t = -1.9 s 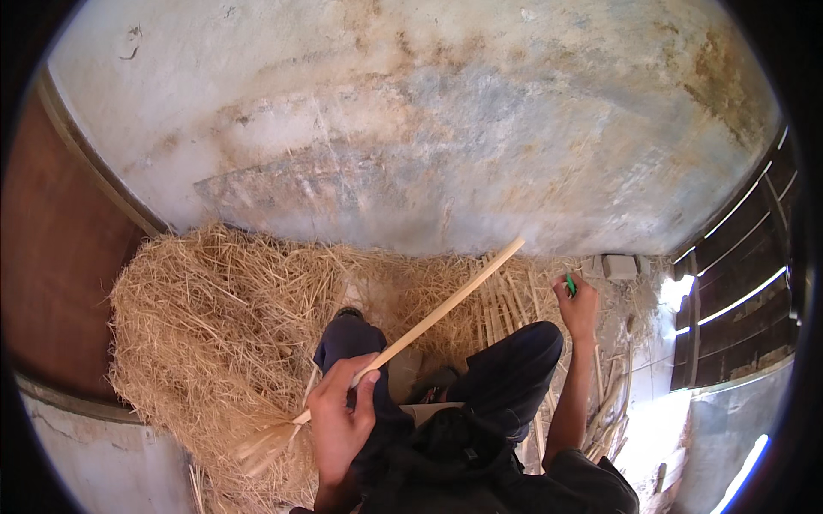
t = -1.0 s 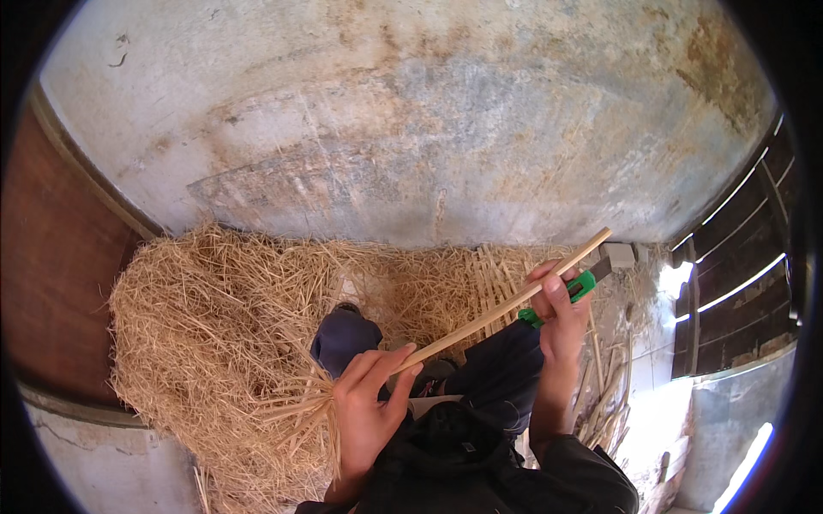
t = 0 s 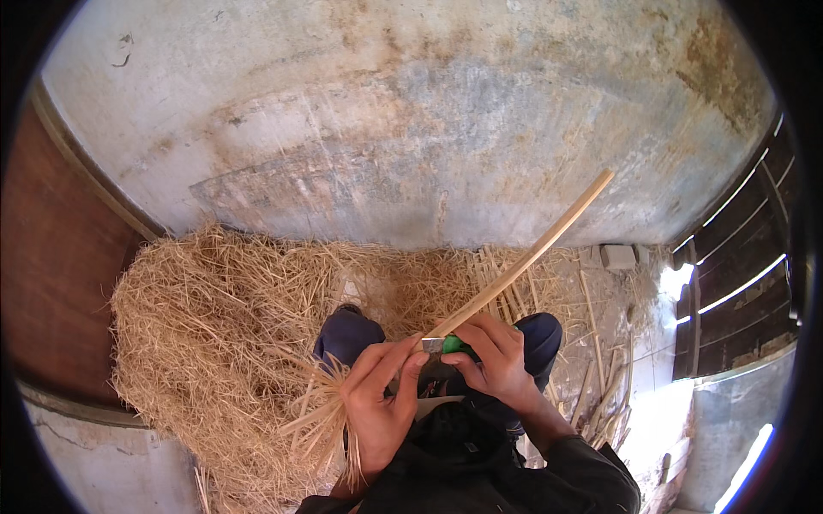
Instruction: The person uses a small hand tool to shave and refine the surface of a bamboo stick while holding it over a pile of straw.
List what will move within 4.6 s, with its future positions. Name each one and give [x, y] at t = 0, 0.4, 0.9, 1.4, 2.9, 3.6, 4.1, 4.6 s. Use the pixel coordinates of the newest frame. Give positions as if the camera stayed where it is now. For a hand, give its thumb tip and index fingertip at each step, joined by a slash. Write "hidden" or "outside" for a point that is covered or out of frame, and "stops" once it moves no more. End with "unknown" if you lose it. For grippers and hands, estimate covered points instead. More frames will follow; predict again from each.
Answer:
bamboo stick with frayed strips: [444, 329] [442, 333] [442, 338] [376, 342] [441, 331] [441, 342] [380, 354] [437, 378]
green utility knife: [460, 344] [471, 339] [476, 340] [614, 228] [468, 337] [478, 343] [631, 232] [557, 347]
left hand: [419, 357]/[414, 340] [419, 360]/[414, 342] [419, 365]/[413, 349] [357, 373]/[352, 362] [422, 354]/[416, 335] [422, 362]/[417, 346] [361, 379]/[355, 368] [415, 400]/[409, 387]
right hand: [437, 357]/[454, 327] [446, 347]/[464, 320] [449, 347]/[470, 320] [598, 237]/[594, 229] [439, 346]/[458, 322] [449, 347]/[470, 325] [627, 230]/[617, 228] [544, 356]/[513, 340]

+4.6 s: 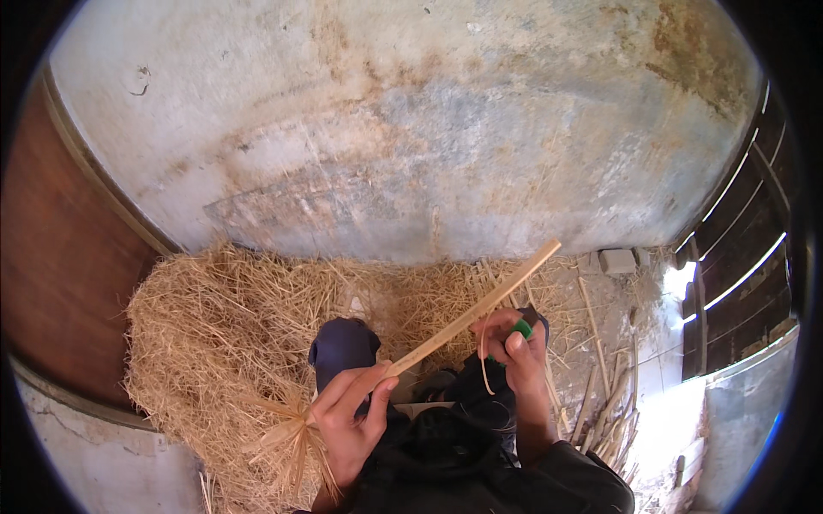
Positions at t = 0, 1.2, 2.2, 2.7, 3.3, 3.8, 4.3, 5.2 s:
bamboo stick with frayed strips: [409, 360] [412, 345] [403, 324] [413, 324] [400, 335] [353, 336] [361, 311] [398, 209]
green utility knife: [521, 330] [513, 320] [446, 329] [431, 337] [453, 309] [550, 237] [437, 340] [427, 330]
left hand: [390, 380]/[383, 366] [404, 354]/[402, 336] [394, 339]/[394, 315] [395, 348]/[398, 325] [390, 350]/[390, 339] [347, 344]/[352, 334] [390, 334]/[402, 320] [424, 350]/[421, 332]
right hand: [506, 336]/[481, 327] [512, 310]/[506, 315] [425, 340]/[437, 319] [411, 347]/[426, 324] [436, 316]/[446, 294] [548, 241]/[546, 242] [434, 327]/[428, 328] [451, 307]/[446, 293]

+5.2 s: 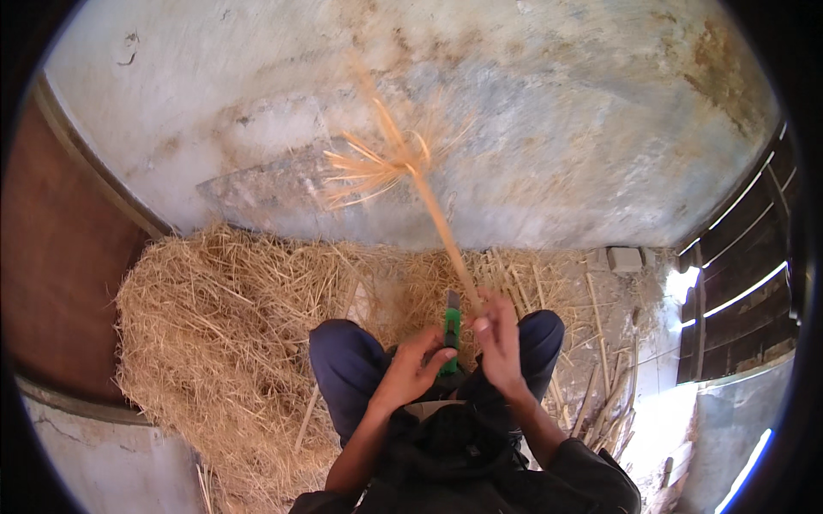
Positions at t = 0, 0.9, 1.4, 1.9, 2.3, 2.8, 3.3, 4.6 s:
bamboo stick with frayed strips: [428, 199] [437, 282] [456, 293] [459, 229] [519, 191] [461, 226] [430, 230] [364, 261]
green utility knife: [451, 334] [281, 415] [283, 398] [295, 388] [312, 357] [381, 320] [404, 296] [361, 296]
left hand: [448, 355]/[445, 335] [292, 438]/[295, 416] [287, 415]/[288, 395] [299, 403]/[303, 384] [313, 365]/[320, 352] [407, 330]/[397, 324] [448, 309]/[422, 303] [400, 300]/[382, 309]
right hand: [483, 313]/[477, 297] [494, 328]/[491, 318] [492, 327]/[490, 325] [494, 313]/[488, 302] [535, 295]/[536, 281] [493, 327]/[479, 329] [458, 346]/[449, 341] [486, 346]/[484, 336]

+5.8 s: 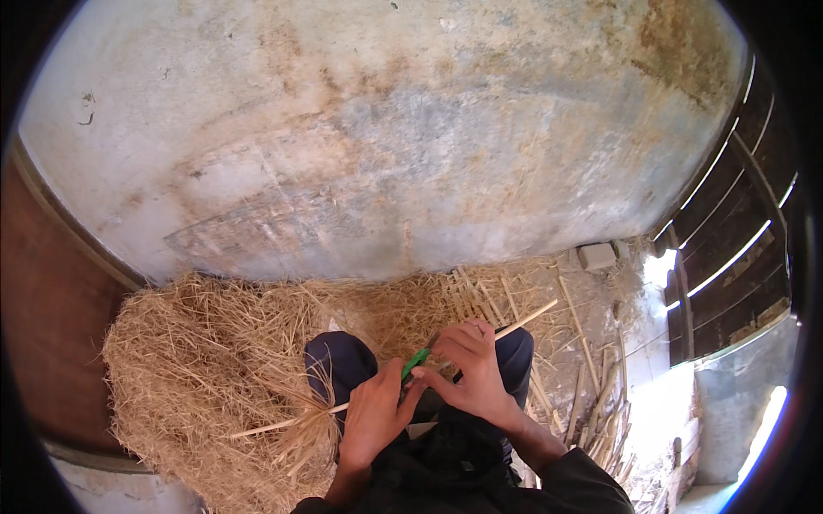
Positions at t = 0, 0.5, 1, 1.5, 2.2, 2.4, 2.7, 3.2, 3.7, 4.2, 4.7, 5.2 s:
bamboo stick with frayed strips: [392, 389] [385, 380] [397, 373] [410, 372] [423, 357] [422, 354] [419, 356] [418, 354] [412, 354] [416, 354] [423, 351] [364, 372]
green utility knife: [415, 362] [484, 328] [497, 333] [500, 316] [443, 371] [445, 369] [436, 374] [435, 371] [423, 375] [430, 371] [444, 363] [597, 269]
left hand: [426, 385]/[404, 373] [398, 386]/[383, 373] [386, 383]/[382, 377] [399, 385]/[406, 379] [405, 383]/[405, 365] [402, 385]/[400, 367] [397, 385]/[398, 371] [399, 385]/[395, 365] [395, 382]/[397, 364] [398, 384]/[399, 365] [399, 387]/[400, 364] [350, 394]/[355, 377]
right hand: [418, 375]/[432, 354] [507, 308]/[498, 302] [492, 320]/[483, 301] [483, 308]/[470, 300] [425, 381]/[437, 361] [424, 379]/[435, 359] [419, 384]/[428, 362] [421, 378]/[429, 355] [409, 383]/[416, 364] [417, 378]/[424, 356] [432, 371]/[439, 347] [576, 272]/[581, 265]

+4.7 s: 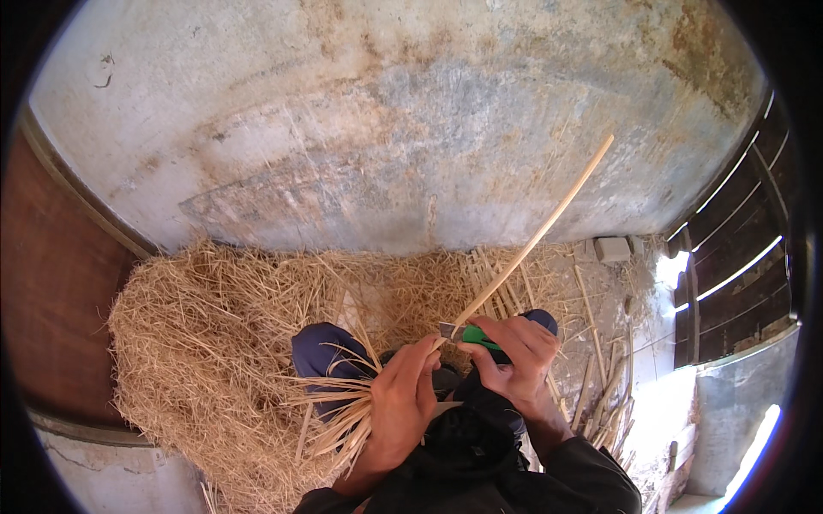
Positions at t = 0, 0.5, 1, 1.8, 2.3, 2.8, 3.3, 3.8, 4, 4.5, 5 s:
bamboo stick with frayed strips: [457, 324] [392, 345] [422, 336] [449, 330] [452, 331] [447, 330] [395, 335] [435, 331] [437, 334] [437, 333] [431, 335]
green utility knife: [478, 337] [625, 254] [477, 340] [474, 343] [480, 340] [480, 337] [508, 313] [457, 344] [452, 350] [456, 346] [479, 324]
left hand: [429, 361]/[432, 336] [376, 368]/[383, 349] [407, 356]/[408, 326] [413, 362]/[419, 335] [411, 364]/[422, 338] [402, 365]/[409, 340] [380, 361]/[377, 334] [408, 363]/[411, 332] stops
right hand: [465, 345]/[475, 320] [606, 255]/[610, 249] [456, 345]/[468, 321] [450, 347]/[466, 326] [457, 344]/[476, 324] [476, 330]/[491, 314] [485, 313]/[497, 293] [432, 354]/[447, 327] [428, 361]/[442, 332] [432, 358]/[446, 330] [455, 331]/[471, 306]

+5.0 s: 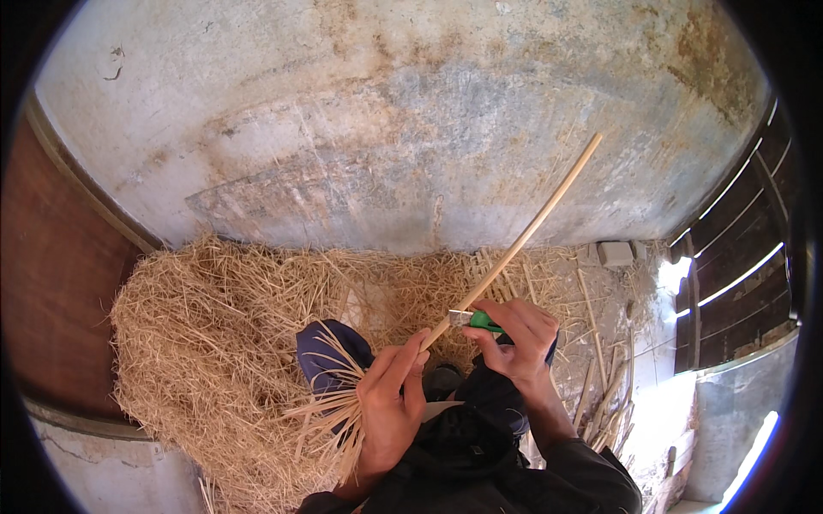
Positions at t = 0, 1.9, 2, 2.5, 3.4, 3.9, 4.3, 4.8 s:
bamboo stick with frayed strips: [437, 332] [453, 328] [453, 328] [454, 332] [383, 341] [435, 343] [429, 348] [425, 340]
green utility knife: [485, 321] [475, 338] [477, 338] [483, 336] [592, 228] [528, 296] [522, 290] [513, 282]
left hand: [419, 356]/[421, 333] [435, 350]/[431, 329] [435, 352]/[431, 332] [436, 355]/[432, 335] [372, 359]/[367, 347] [416, 348]/[430, 352] [411, 363]/[411, 349] [379, 396]/[353, 362]
right hand: [462, 328]/[477, 304] [450, 345]/[469, 322] [452, 344]/[471, 322] [460, 340]/[478, 320] [591, 225]/[581, 228] [489, 297]/[484, 270] [485, 299]/[481, 284] [471, 282]/[475, 276]

